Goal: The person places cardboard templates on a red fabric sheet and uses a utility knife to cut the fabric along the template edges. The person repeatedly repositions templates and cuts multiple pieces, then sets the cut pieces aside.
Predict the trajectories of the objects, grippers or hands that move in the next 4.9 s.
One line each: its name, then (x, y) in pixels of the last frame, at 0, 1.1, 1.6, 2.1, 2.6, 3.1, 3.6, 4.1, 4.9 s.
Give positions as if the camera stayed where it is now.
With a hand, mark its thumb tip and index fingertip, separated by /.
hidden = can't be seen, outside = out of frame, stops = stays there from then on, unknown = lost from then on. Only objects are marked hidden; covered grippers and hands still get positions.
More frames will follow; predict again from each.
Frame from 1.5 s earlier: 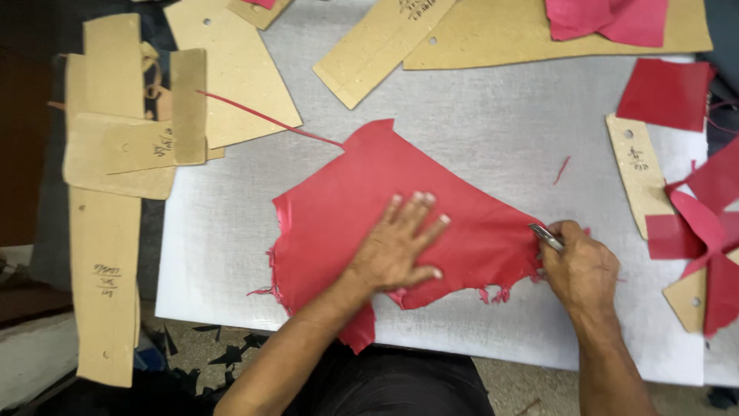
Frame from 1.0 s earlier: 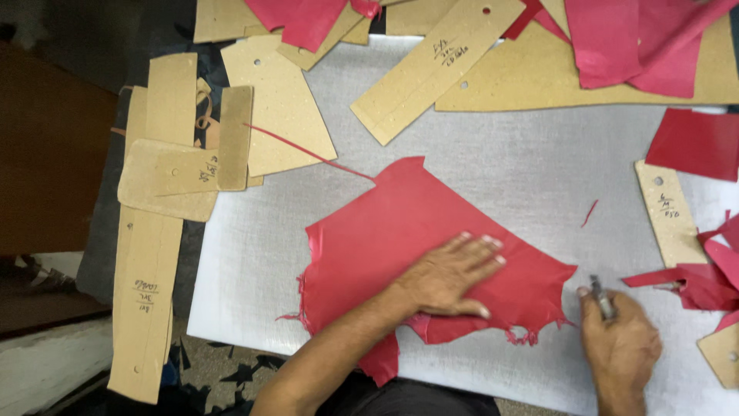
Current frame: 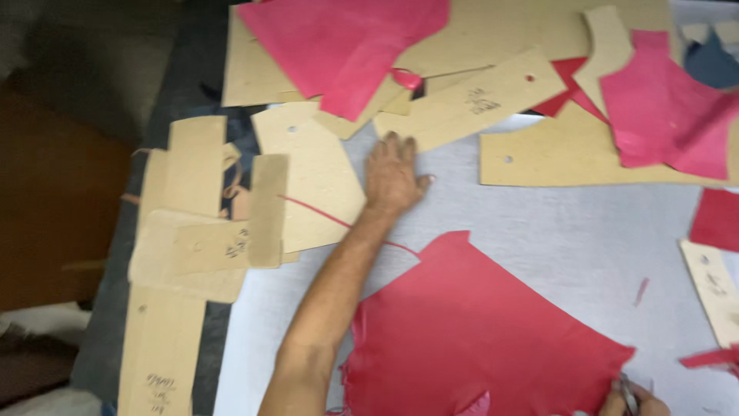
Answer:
large ragged red leather sheet: (473, 341) (473, 341) (473, 341) (473, 341) (473, 341) (473, 341) (473, 341) (469, 358) (478, 363)
wide curved cardboard strip template: (468, 102) (523, 328) (531, 330) (524, 327) (652, 369) (523, 324) (517, 317) (507, 315) (515, 313)
left hand: (432, 178)/(410, 136) (405, 302)/(439, 292) (400, 293)/(410, 278) (414, 290)/(421, 278) (573, 415)/outside (399, 281)/(404, 260) (445, 310)/(439, 265) (473, 324)/(447, 257) (492, 335)/(472, 267)

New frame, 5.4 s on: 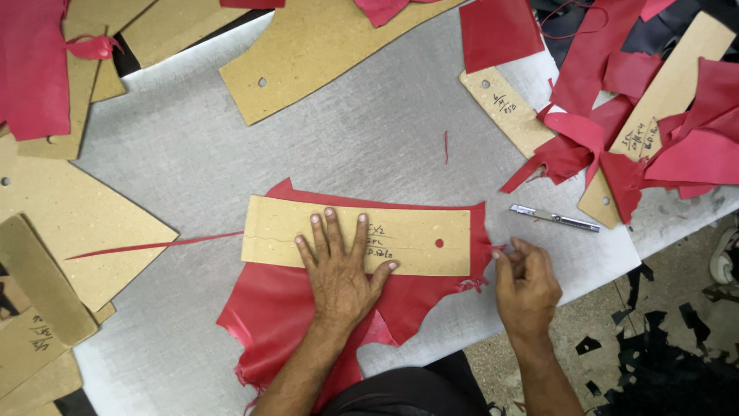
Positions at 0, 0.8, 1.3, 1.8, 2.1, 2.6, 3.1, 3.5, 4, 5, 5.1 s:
large ragged red leather sheet: (341, 295) (350, 288) (313, 269) (296, 275) (313, 288) (338, 289) (332, 280) (343, 276) (333, 275) stops
wide curved cardboard strip template: (356, 238) (414, 229) (391, 225) (396, 230) (399, 231) (385, 238) (411, 266) (413, 262) (412, 261) (384, 240) (385, 246)
left hand: (398, 264)/(363, 216) (298, 239)/(270, 220) (275, 222)/(269, 228) (262, 237)/(239, 223) (265, 243)/(253, 235) (262, 254)/(249, 246) (268, 254)/(260, 238) (288, 202)/(274, 205) (280, 194)/(268, 200) (300, 288)/(287, 266) (300, 287)/(287, 267)
right hand: (492, 256)/(506, 245) (472, 262)/(483, 240) (316, 257)/(304, 221) (313, 262)/(303, 219) (327, 260)/(322, 213) (319, 270)/(311, 232) (349, 302)/(338, 266) (351, 300)/(341, 265) (351, 295)/(341, 261) (444, 267)/(443, 252) (475, 267)/(474, 254)

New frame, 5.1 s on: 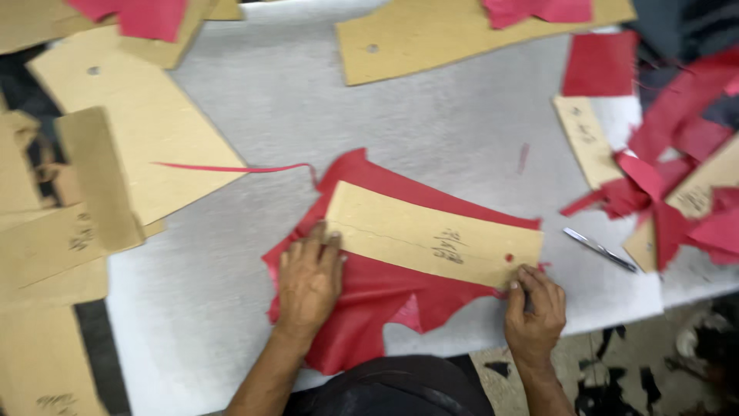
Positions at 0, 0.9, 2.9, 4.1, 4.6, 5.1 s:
large ragged red leather sheet: (381, 272) (381, 272) (381, 272) (384, 235) (376, 212) (397, 242)
wide curved cardboard strip template: (433, 239) (408, 338) (196, 105) (175, 101) stops
rounded rectangular cardboard template: (46, 266) (46, 266) (46, 266) (46, 266) (46, 266) outside
left hand: (341, 256)/(334, 234) (311, 244)/(270, 208) (192, 136)/(182, 99) (430, 288)/(437, 238) (345, 218)/(319, 175) unknown
right hand: (511, 283)/(514, 270) outside (408, 211)/(411, 202) (488, 210)/(489, 180) unknown

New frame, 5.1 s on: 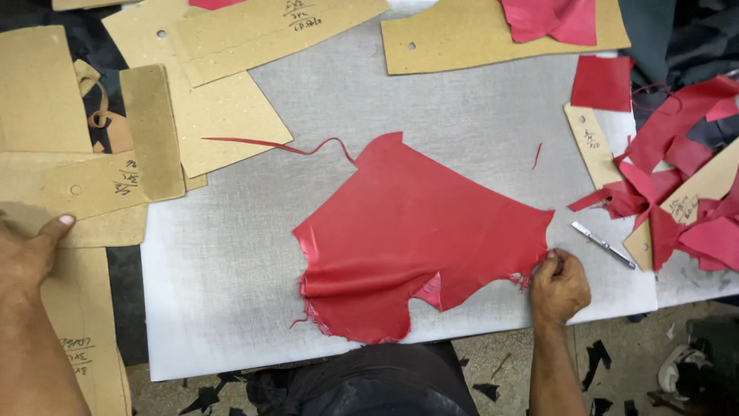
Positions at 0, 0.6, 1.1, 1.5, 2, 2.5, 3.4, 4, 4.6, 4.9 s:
large ragged red leather sheet: (410, 237) (410, 237) (413, 232) (404, 232) (403, 232) (405, 232) (455, 215) (433, 226) (433, 242) (443, 254)
rounded rectangular cardboard template: outside outside (14, 300) (35, 299) stops
right hand: (555, 255)/(559, 253) (531, 261)/(536, 257) (414, 345)/(404, 332) (466, 290)/(464, 280) (444, 307)/(441, 284) (461, 191)/(468, 171) (523, 225)/(525, 206) (514, 294)/(524, 266) (504, 337)/(506, 327) (505, 331)/(503, 318)

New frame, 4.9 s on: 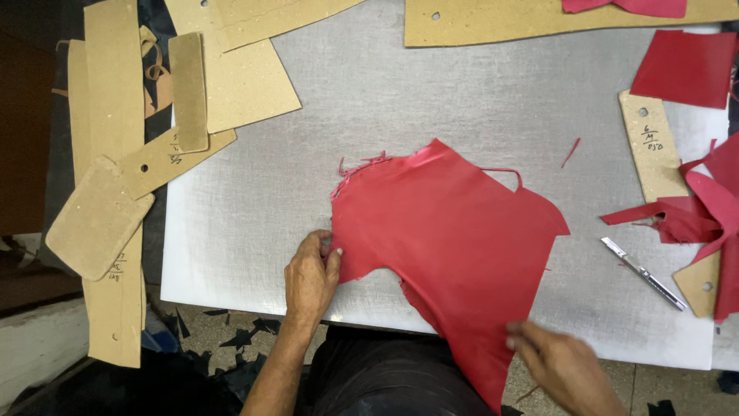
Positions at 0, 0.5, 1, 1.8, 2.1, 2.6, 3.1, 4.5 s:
large ragged red leather sheet: (462, 248) (398, 284) (375, 208) (469, 169) (464, 174) (461, 178) (445, 174) (456, 171)
left hand: (339, 249)/(329, 237) (313, 283)/(305, 277) (344, 86)/(324, 84) (323, 212)/(313, 215) (318, 234)/(311, 231) (412, 241)/(403, 186) (457, 291)/(464, 219) (315, 234)/(303, 208)
right hand: (510, 343)/(513, 330) (413, 254)/(427, 241) (476, 225)/(476, 209) (524, 245)/(537, 251) (529, 250)/(543, 255) (543, 243)/(555, 252) (526, 251)/(532, 248) unknown

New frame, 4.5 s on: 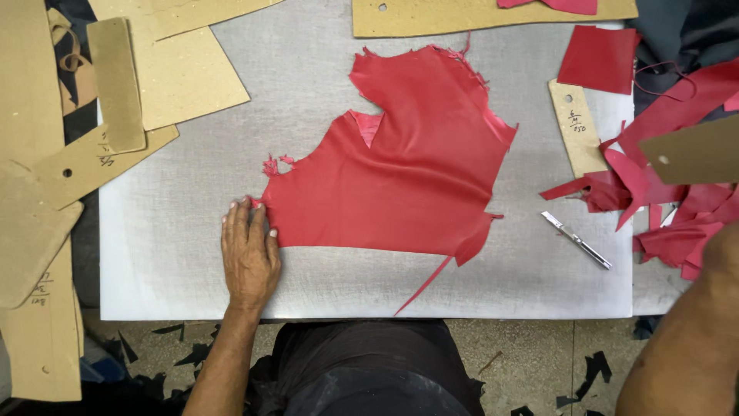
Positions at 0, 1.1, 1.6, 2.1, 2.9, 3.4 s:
long narrow cardboard strip template: hidden (376, 220) (382, 240) (377, 224) (365, 228) (377, 227)
left hand: (274, 230)/(259, 204) (288, 251)/(286, 233) (277, 256)/(279, 238) (277, 254)/(276, 237) (273, 253)/(271, 235) (277, 248)/(267, 231)

